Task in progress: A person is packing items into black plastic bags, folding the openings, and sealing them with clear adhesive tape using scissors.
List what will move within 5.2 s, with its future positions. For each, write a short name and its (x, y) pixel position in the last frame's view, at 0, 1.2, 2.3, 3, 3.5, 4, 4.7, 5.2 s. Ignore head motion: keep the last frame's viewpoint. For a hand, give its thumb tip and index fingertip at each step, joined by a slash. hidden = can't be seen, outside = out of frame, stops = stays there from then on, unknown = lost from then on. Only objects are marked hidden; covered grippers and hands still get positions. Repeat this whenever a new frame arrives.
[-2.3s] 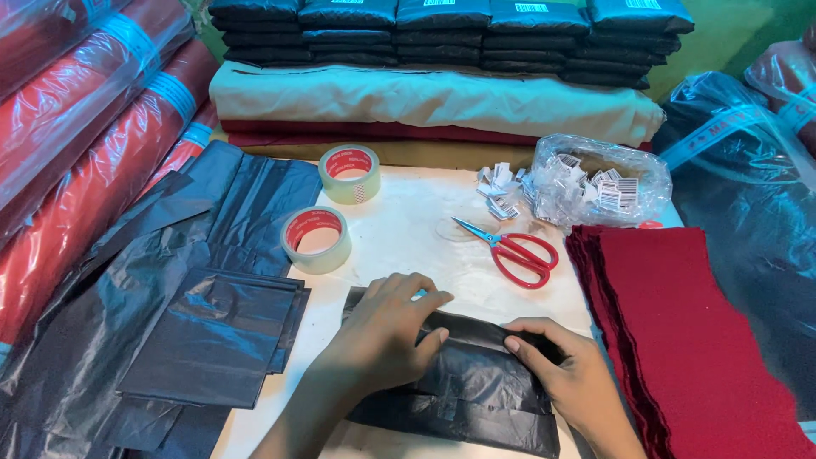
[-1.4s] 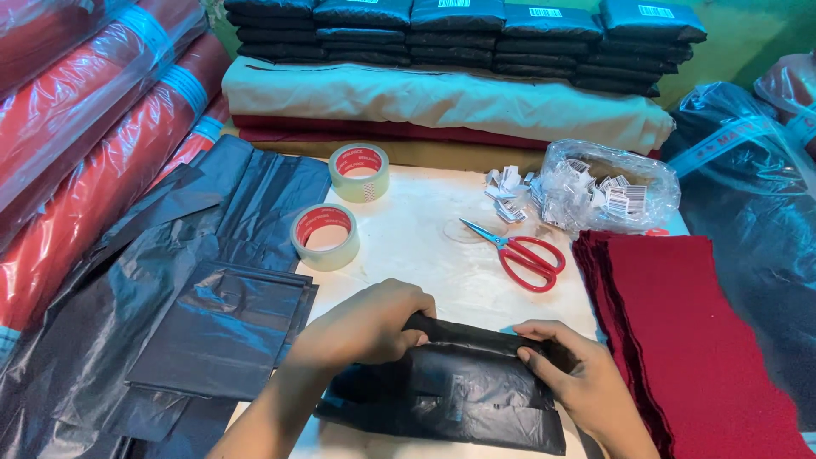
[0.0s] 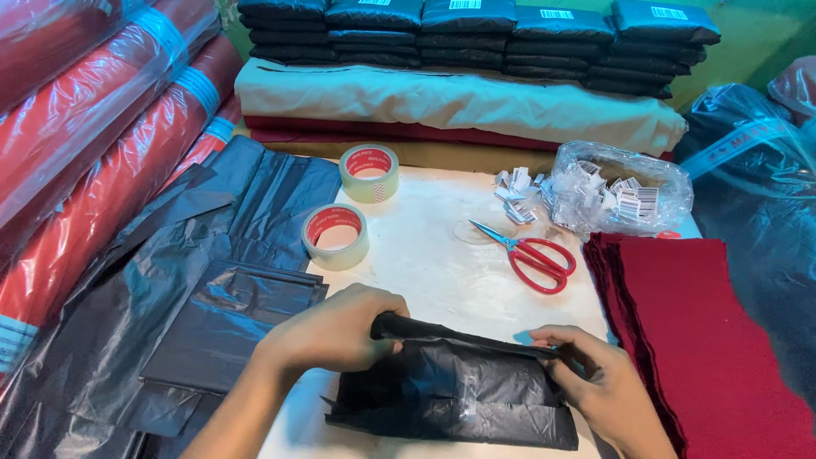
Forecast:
left hand: (394, 346)/(397, 338) (461, 428)/(475, 361) (469, 425)/(474, 371) (472, 422)/(470, 364) (474, 417)/(471, 362) (478, 418)/(472, 361) (476, 436)/(473, 362) (473, 415)/(457, 354)
right hand: (553, 364)/(531, 335) (571, 377)/(529, 368) (480, 408)/(475, 361) (479, 419)/(494, 354) (495, 395)/(519, 333) (505, 378)/(530, 322) (485, 375)/(505, 320) (487, 380)/(495, 330)

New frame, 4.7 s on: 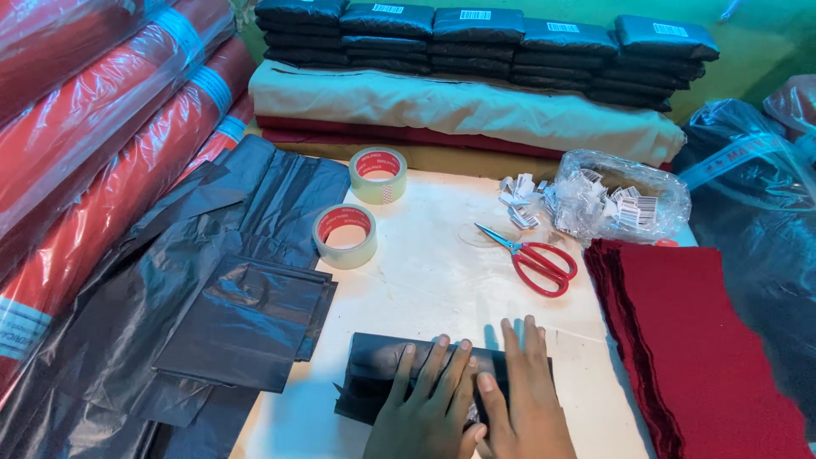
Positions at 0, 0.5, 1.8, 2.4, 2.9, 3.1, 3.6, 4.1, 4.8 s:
clear tape roll with red core: (345, 235) (345, 235) (469, 330) (470, 338) stops
left hand: (479, 437)/(477, 363) (477, 414)/(462, 355) (481, 337)/(453, 279) (480, 351)/(467, 290) (474, 333)/(465, 287) (476, 332)/(462, 282) (478, 333)/(481, 301) (473, 323)/(443, 306) (478, 331)/(484, 283)
right hand: (489, 376)/(508, 323) (490, 381)/(497, 333) (517, 373)/(508, 384) (492, 308)/(488, 307) (498, 302)/(492, 299) (492, 296)/(489, 294) (491, 290)/(490, 289) (496, 293)/(494, 285) (490, 280)/(491, 285)

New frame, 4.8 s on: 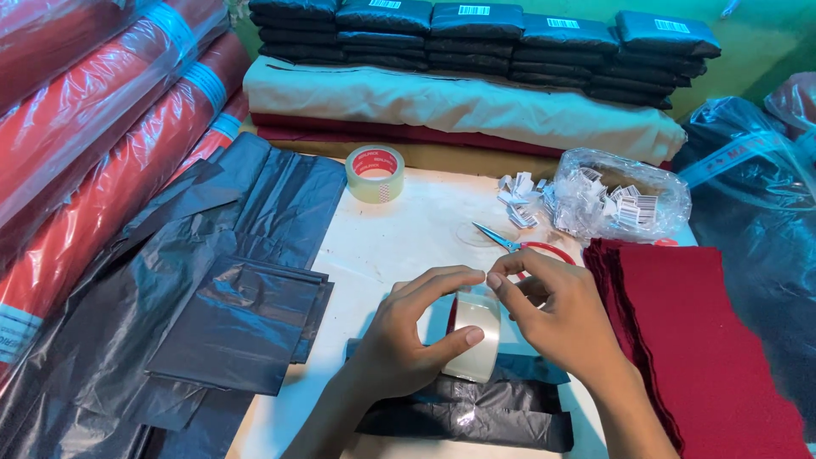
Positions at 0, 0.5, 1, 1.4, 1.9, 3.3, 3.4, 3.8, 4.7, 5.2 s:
black plastic-wrapped package: (459, 399) (459, 399) (459, 399) (459, 399) (459, 399) (459, 399) (459, 399) (459, 399) (453, 382) (458, 395)
clear tape roll with red core: (472, 335) (481, 340) (483, 340) (484, 341) (484, 346) (484, 344) (482, 346) (486, 349) (468, 234) (459, 239)
red-handled scissors: (525, 251) (525, 251) (537, 277) (618, 313) (593, 323) (596, 313) (579, 301) (555, 303) stops
left hand: (480, 331)/(485, 281) (492, 338)/(497, 283) (495, 343)/(493, 282) (497, 350)/(492, 283) (496, 357)/(494, 286) (491, 353)/(489, 275) (492, 353)/(487, 275) (494, 357)/(491, 285) (499, 423)/(501, 343) (484, 438)/(507, 352)
right hand: (491, 277)/(492, 283) (557, 224)/(552, 229) (534, 293)/(552, 285) (594, 343)/(579, 273) (578, 363)/(545, 295) (585, 329)/(564, 294) (576, 308)/(567, 280) (547, 323)/(543, 299) (472, 269)/(472, 255) (508, 308)/(487, 304)

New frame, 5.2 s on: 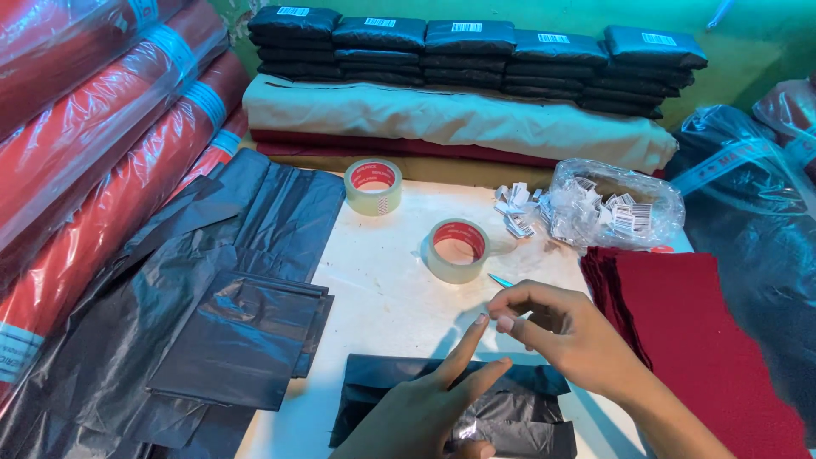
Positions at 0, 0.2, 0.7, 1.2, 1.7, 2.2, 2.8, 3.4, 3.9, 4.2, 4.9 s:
black plastic-wrapped package: (459, 408) (458, 411) (459, 411) (458, 411) (456, 411) (454, 412) (459, 407) (456, 405) (456, 406) (456, 407) (479, 423)
left hand: (486, 451)/(507, 364) (497, 452)/(495, 383) (462, 445)/(462, 393) (460, 438)/(469, 403) (462, 445)/(471, 410) (462, 444)/(468, 412) (447, 434)/(445, 393) (490, 458)/(472, 388) (518, 429)/(506, 362) (547, 400)/(533, 388) (525, 387)/(508, 366)
right hand: (507, 320)/(487, 316) (516, 309)/(504, 314) (481, 372)/(469, 378) (462, 381)/(454, 385) (458, 386)/(455, 387) (467, 380)/(460, 374) (528, 432)/(520, 409) (490, 452)/(526, 386) (564, 442)/(580, 398) (565, 446)/(575, 433) (574, 424)/(588, 410)

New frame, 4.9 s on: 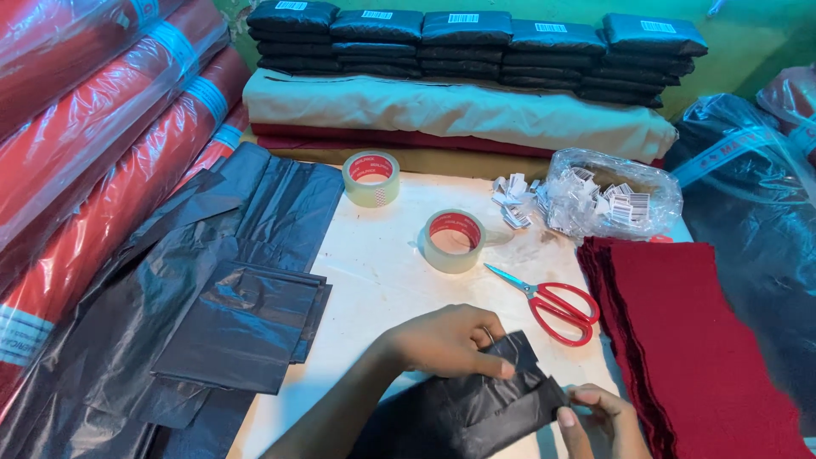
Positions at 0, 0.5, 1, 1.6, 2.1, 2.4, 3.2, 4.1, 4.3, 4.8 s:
black plastic-wrapped package: (469, 408) (459, 384) (457, 381) (457, 382) (454, 377) (455, 380) stops
left hand: (512, 372)/(497, 352) (451, 320)/(433, 333) (446, 327)/(436, 338) (460, 316)/(453, 314) (450, 308)/(448, 301) (455, 311)/(455, 303) (458, 314)/(465, 302) (457, 312)/(459, 291) (431, 315)/(431, 289) (437, 318)/(432, 317)
right hand: (562, 409)/(577, 396) (475, 316)/(482, 332) (481, 321)/(470, 318) (474, 326)/(479, 313) (481, 323)/(480, 323) (480, 323)/(484, 322) (488, 329)/(486, 322) (476, 327)/(475, 327) stops

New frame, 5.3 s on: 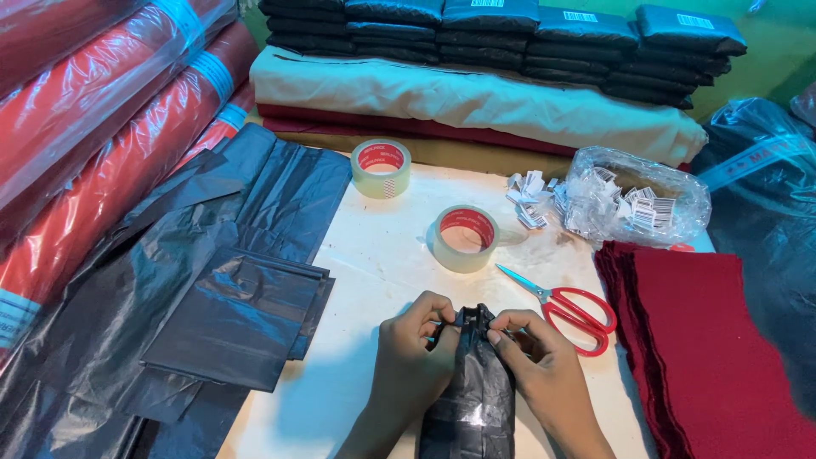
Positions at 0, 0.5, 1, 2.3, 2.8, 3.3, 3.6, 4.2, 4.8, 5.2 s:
black plastic-wrapped package: (469, 389) (470, 388) (468, 390) (471, 399) (471, 406) stops
left hand: (449, 331)/(448, 332) (457, 326)/(459, 318) (459, 329)/(458, 325) (470, 328)/(473, 323) (447, 341)/(457, 329) (451, 346)/(458, 328) (447, 346)/(457, 337) (454, 396)/(463, 351) (447, 458)/(469, 358) outside/(475, 372)
right hand: (493, 334)/(489, 331) (489, 335)/(487, 330) (487, 334)/(474, 330) (501, 343)/(489, 322) (505, 347)/(484, 336) (495, 345)/(487, 328) (499, 350)/(485, 340) (492, 386)/(485, 357) outside/(475, 354) outside/(480, 369)

